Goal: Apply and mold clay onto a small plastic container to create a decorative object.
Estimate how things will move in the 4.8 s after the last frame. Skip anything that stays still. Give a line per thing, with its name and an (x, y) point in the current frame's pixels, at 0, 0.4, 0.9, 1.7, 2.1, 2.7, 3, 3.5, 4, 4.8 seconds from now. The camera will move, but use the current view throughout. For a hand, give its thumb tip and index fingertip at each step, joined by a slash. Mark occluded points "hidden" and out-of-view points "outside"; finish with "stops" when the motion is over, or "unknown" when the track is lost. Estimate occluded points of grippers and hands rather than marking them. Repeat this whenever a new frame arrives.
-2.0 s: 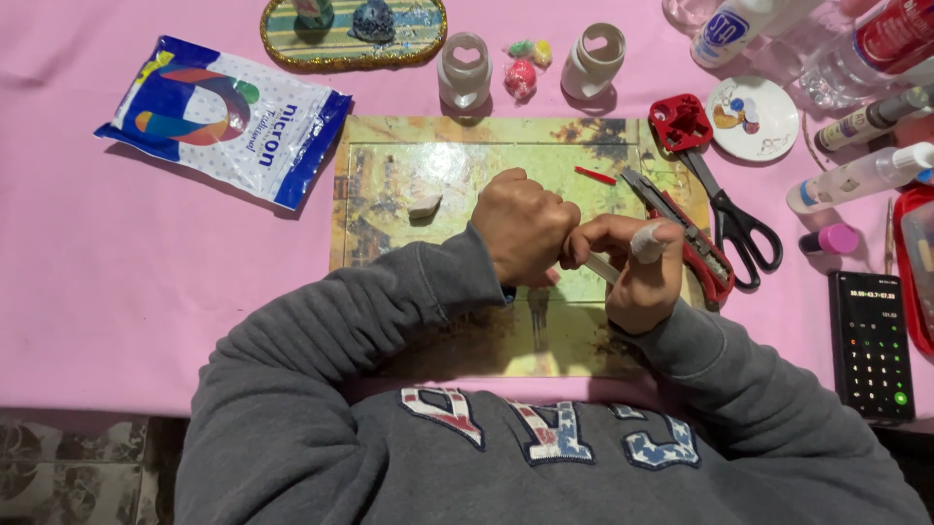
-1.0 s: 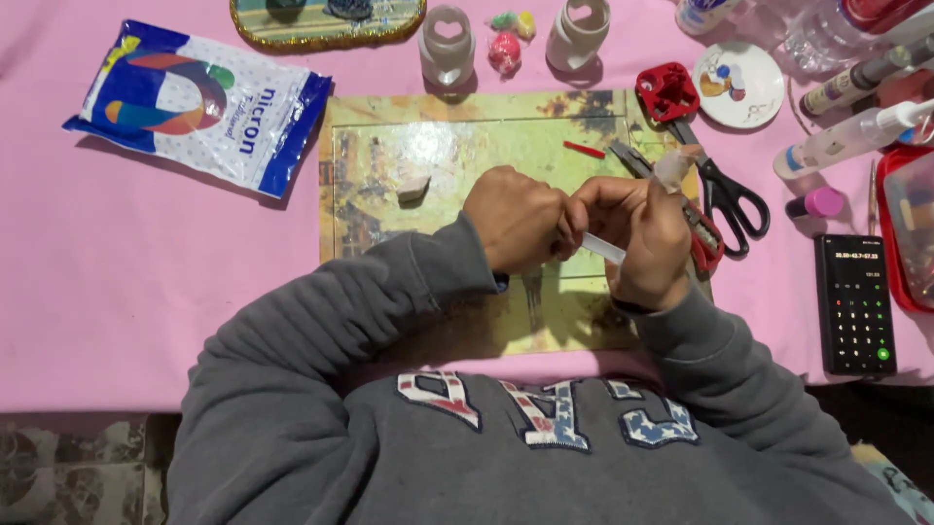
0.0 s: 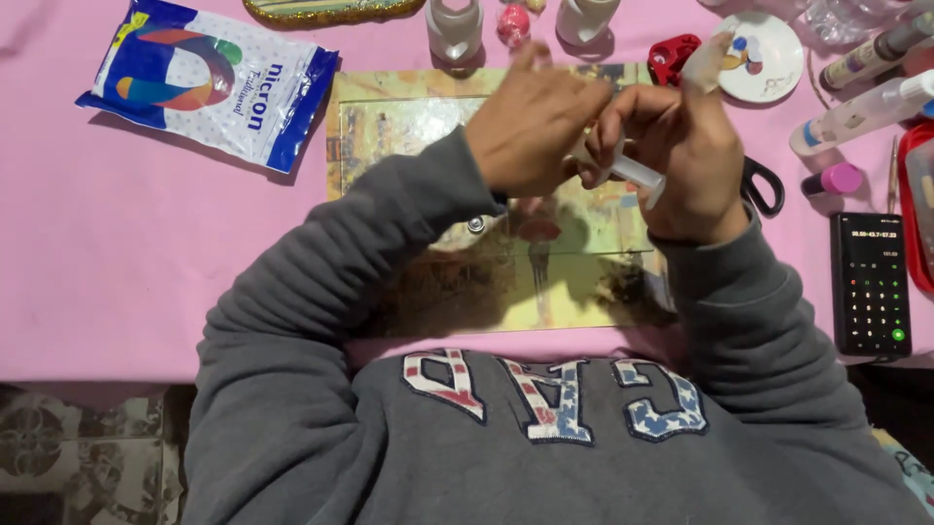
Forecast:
clear plastic syringe extruder: (595, 155) (560, 165) (579, 196) (554, 185) (552, 189) (556, 191) (557, 188) (557, 185) (559, 188) (564, 180)
left hand: (578, 165)/(590, 126) (531, 143)/(574, 193) (560, 106)/(527, 144) (553, 100)/(539, 146) (564, 123)/(536, 162) (571, 123)/(538, 164) (573, 123)/(540, 163) (574, 127)/(543, 166) (576, 123)/(548, 162) (571, 114)/(552, 154)
right hand: (706, 54)/(607, 147) (668, 87)/(586, 155) (666, 133)/(564, 177) (644, 143)/(566, 187) (660, 160)/(573, 200) (655, 161)/(578, 202) (652, 159)/(579, 199) (647, 158)/(580, 203) (647, 154)/(581, 203) (674, 142)/(584, 182)

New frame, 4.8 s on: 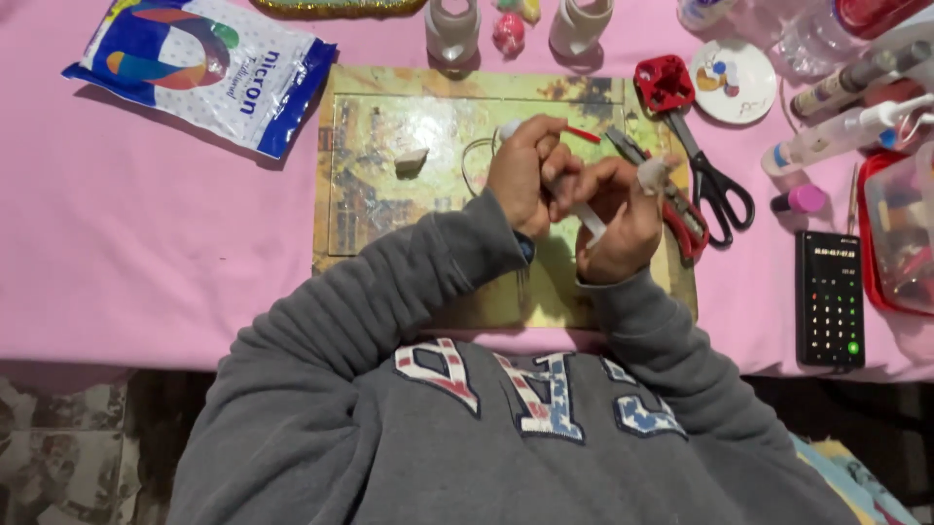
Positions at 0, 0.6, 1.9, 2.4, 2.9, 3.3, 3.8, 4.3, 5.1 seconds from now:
clear plastic syringe extruder: (555, 185) (550, 174) (558, 198) (577, 204) (570, 235) (573, 228) (580, 227) (584, 223) (609, 192)
thin beige clay strip: (466, 160) (460, 159) (456, 177) (461, 179) (471, 192) (474, 188) (479, 189) (480, 191) (527, 162)
left hand: (563, 117)/(541, 157) (555, 111)/(537, 151) (577, 124)/(565, 173) (589, 132)/(597, 173) (600, 215)/(622, 206) (607, 220)/(631, 210) (613, 219)/(633, 213) (622, 215)/(640, 209) (542, 180)/(541, 147)
right hand: (672, 156)/(576, 189) (666, 141)/(567, 174) (701, 180)/(584, 211) (691, 183)/(609, 216) (684, 225)/(587, 255) (677, 228)/(598, 258) (682, 224)/(607, 261) (677, 215)/(608, 254) (738, 170)/(657, 205)

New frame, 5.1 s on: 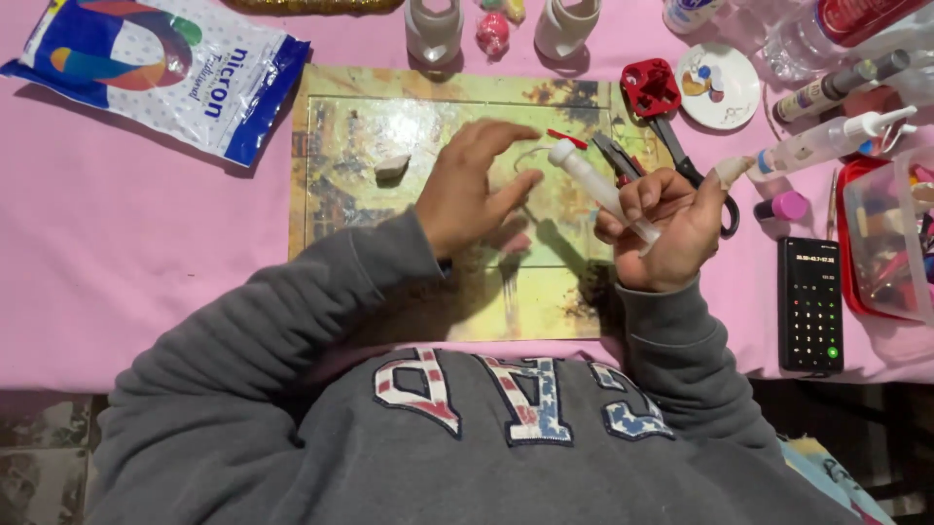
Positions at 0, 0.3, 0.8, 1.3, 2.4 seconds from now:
clear plastic syringe extruder: (603, 190) (598, 188) (610, 191) (576, 199) (556, 180)
thin beige clay strip: (522, 159) (518, 181) (510, 190) (483, 184) (449, 179)
left hand: (537, 177)/(536, 145) (542, 158)/(551, 135) (536, 159)/(543, 155) (525, 127)/(540, 115) (384, 133)/(381, 119)
right hand: (727, 168)/(649, 202) (722, 169)/(651, 203) (730, 160)/(672, 198) (556, 224)/(556, 203) (507, 192)/(503, 200)

